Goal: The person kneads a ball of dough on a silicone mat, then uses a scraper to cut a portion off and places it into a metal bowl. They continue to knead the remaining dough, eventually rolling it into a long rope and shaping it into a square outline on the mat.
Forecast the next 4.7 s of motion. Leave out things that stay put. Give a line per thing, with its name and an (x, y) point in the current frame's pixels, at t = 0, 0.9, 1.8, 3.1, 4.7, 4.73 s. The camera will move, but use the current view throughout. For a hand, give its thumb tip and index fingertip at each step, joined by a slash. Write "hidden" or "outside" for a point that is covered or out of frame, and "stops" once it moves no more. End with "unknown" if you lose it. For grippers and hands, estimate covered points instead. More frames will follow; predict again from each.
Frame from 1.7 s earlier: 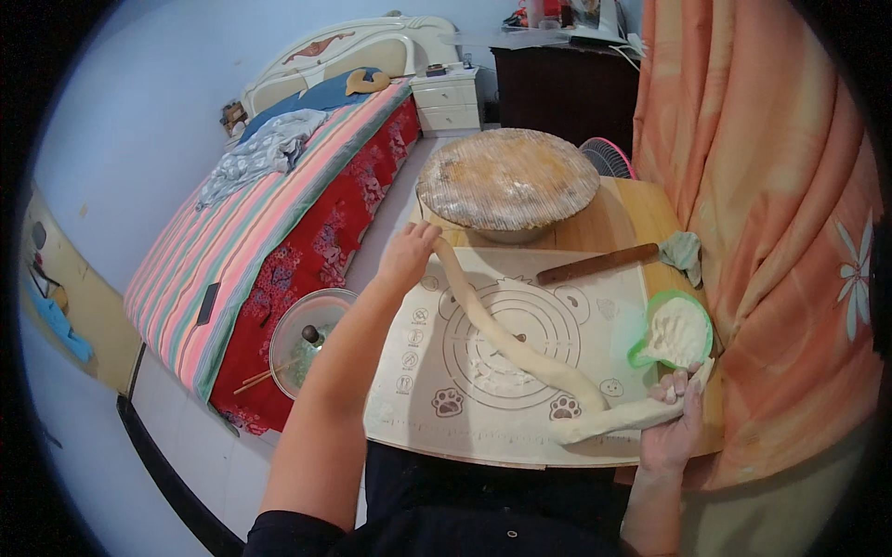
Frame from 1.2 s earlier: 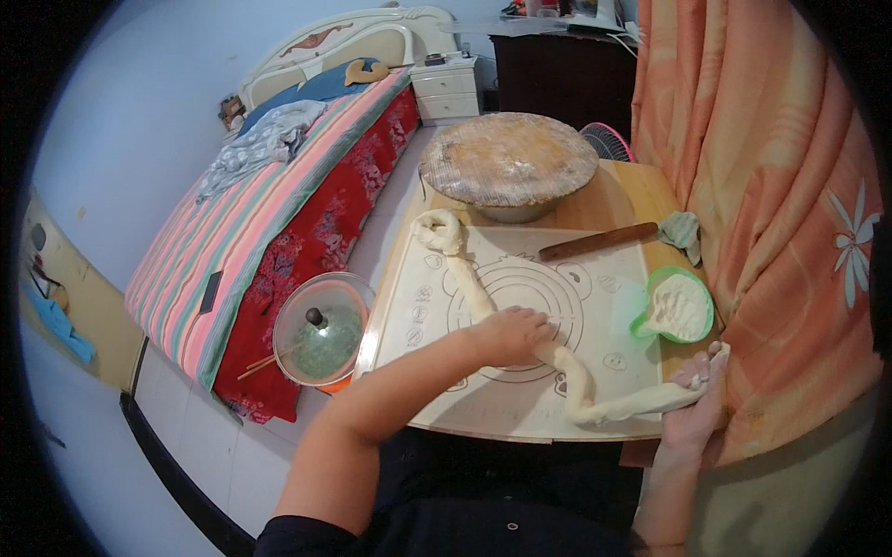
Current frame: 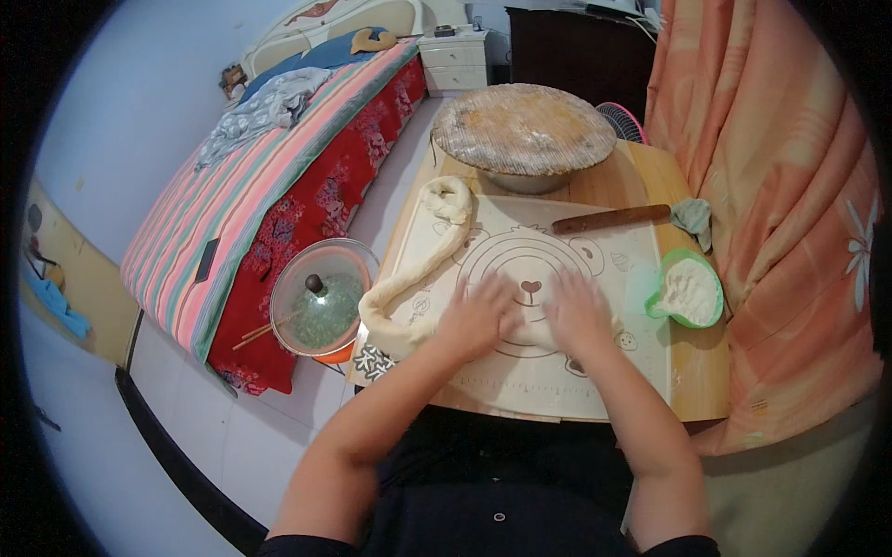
green flour scoop: (689, 290) (689, 290) (689, 290) (620, 176) stops
left hand: (511, 322)/(511, 288) (558, 325)/(550, 285) (549, 349)/(542, 312) (543, 363)/(545, 328) (462, 343)/(478, 321) (463, 347)/(480, 325)
right hand: (551, 308)/(563, 279) (561, 322)/(569, 292) (658, 299)/(652, 293) (653, 190)/(654, 200) (580, 360)/(588, 341) (583, 361)/(591, 341)

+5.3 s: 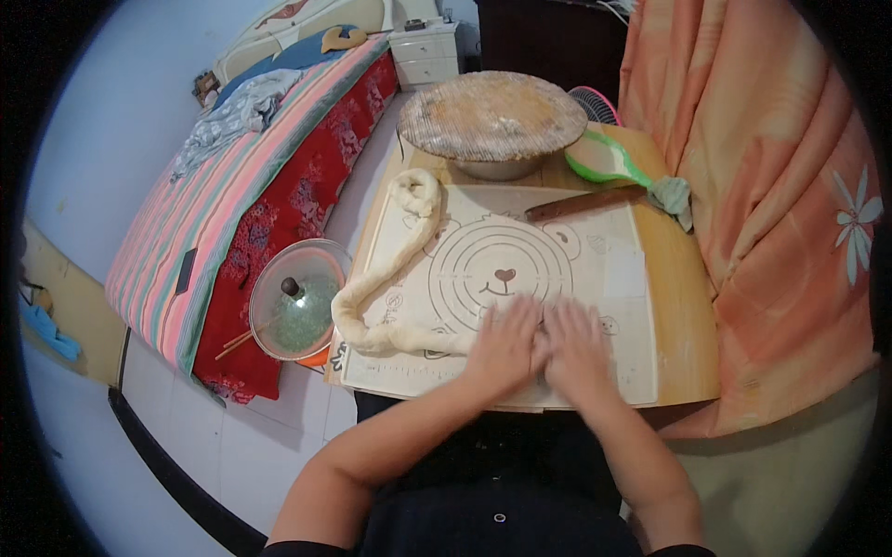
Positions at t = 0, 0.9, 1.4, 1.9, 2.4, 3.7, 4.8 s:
long dough rope: (347, 320) (348, 321) (357, 310) (362, 311) (362, 313) (382, 301) (408, 270)
left hand: (550, 340)/(534, 294) (525, 364)/(530, 326) (471, 348)/(474, 315) (444, 390)/(450, 350) (446, 383)/(451, 337) (390, 192)/(387, 186) (410, 195)/(395, 184)
right hand: (547, 339)/(555, 301) (542, 356)/(548, 326) (612, 330)/(614, 309) (468, 369)/(468, 333) (475, 383)/(480, 338) (520, 378)/(514, 337) (552, 222)/(547, 227)

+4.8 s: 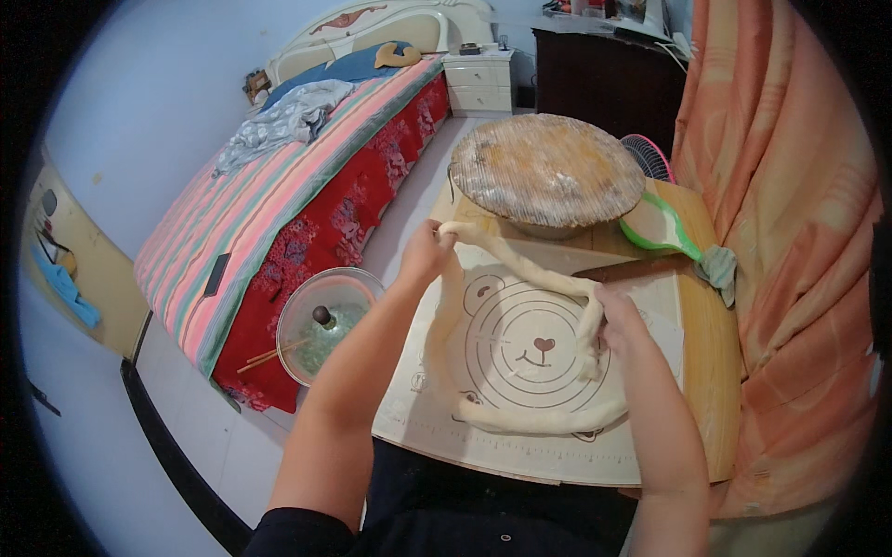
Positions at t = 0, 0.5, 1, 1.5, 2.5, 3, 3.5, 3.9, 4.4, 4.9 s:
long dough rope: (445, 320) (451, 325) (415, 337) (426, 336) (434, 341) (426, 328) (429, 326) (427, 328) stops
left hand: (456, 244)/(441, 229) (468, 419)/(480, 397) (552, 431)/(571, 384) (605, 422)/(608, 364) (623, 380)/(624, 337) (622, 368)/(614, 337) (562, 423)/(566, 383) (546, 381)/(538, 339) (459, 396)/(468, 378) (511, 471)/(526, 426)
right hand: (595, 288)/(590, 291) (588, 425)/(591, 388) (573, 409)/(581, 401) (644, 348)/(614, 322) (642, 390)/(605, 355) (628, 384)/(607, 372) (592, 410)/(601, 377) (572, 389)/(596, 357) (573, 414)/(576, 395) (537, 452)/(545, 415)

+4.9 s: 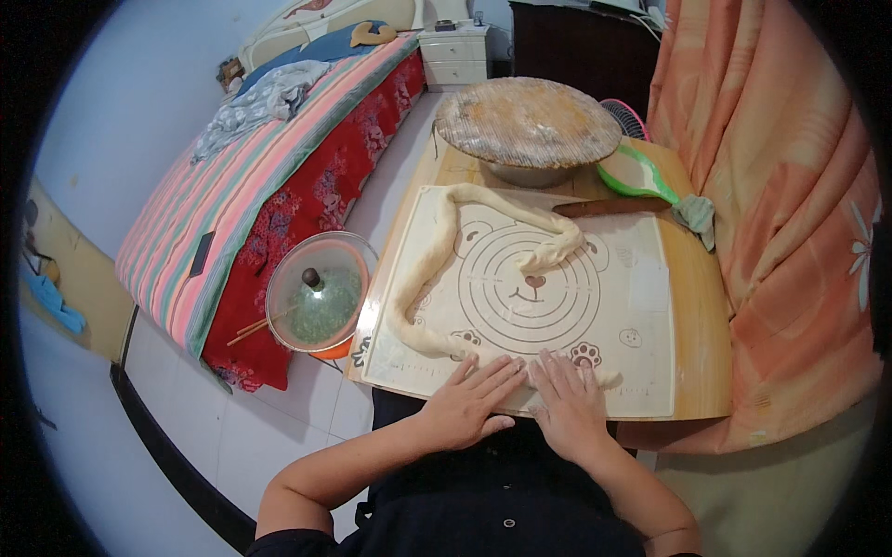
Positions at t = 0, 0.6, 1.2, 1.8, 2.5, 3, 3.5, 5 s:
left hand: (511, 413)/(521, 364) (531, 379)/(546, 329) (529, 350)/(532, 336) (553, 399)/(547, 348) (554, 371)/(550, 325) (468, 391)/(475, 345) (443, 358)/(443, 333) (512, 334)/(506, 294)
right hand: (535, 391)/(539, 352) (553, 369)/(560, 340) (575, 374)/(591, 353) (556, 375)/(567, 339) (555, 366)/(566, 325) (506, 409)/(517, 357) (550, 360)/(555, 327) (575, 349)/(589, 309)

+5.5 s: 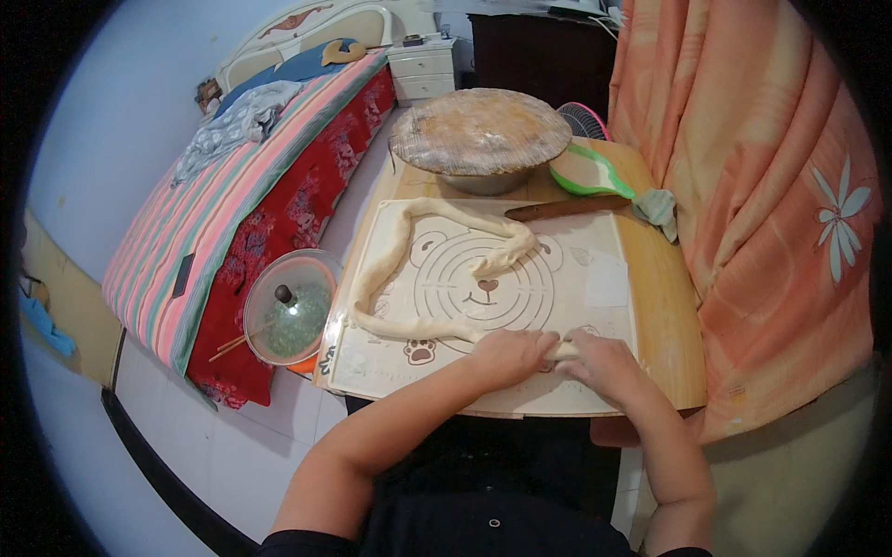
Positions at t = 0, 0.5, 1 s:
left hand: (544, 366)/(544, 343) (508, 320)/(504, 291) (507, 324)/(498, 285)
right hand: (566, 366)/(576, 349) (563, 331)/(578, 302) (553, 326)/(568, 292)

